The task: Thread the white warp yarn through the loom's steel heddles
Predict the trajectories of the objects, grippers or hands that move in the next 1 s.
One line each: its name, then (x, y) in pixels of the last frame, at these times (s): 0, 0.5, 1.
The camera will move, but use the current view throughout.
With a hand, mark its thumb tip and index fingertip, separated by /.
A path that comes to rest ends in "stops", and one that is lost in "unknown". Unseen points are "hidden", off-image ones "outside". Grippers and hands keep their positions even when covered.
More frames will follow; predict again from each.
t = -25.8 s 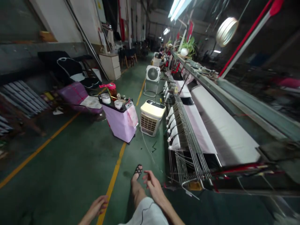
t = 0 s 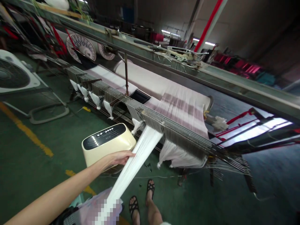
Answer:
white warp yarn bundle: (137, 159) (157, 155) (157, 137)
left hand: (136, 155)/(138, 158) (137, 139)/(138, 140) (139, 129)/(138, 130)

